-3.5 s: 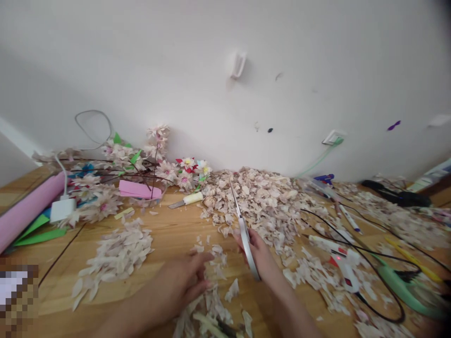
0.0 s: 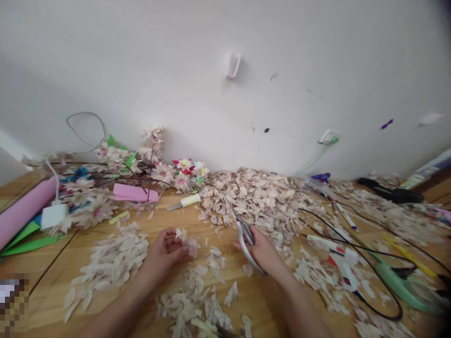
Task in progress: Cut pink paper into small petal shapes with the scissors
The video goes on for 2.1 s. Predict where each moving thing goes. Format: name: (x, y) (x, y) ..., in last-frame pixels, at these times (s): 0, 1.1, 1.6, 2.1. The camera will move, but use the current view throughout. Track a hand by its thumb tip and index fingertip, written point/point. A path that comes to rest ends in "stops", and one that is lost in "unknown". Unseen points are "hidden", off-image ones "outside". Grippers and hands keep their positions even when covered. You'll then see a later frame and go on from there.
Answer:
silver scissors: (242, 232) (255, 246) (244, 247) hidden
pale pink papery piece: (190, 245) (202, 236) (202, 236) (194, 248)
left hand: (192, 247)/(177, 236) (190, 243)/(176, 221) (192, 261)/(191, 239) (188, 264)/(190, 258)
right hand: (236, 241)/(242, 237) (250, 260)/(254, 250) (253, 259)/(250, 253) unknown

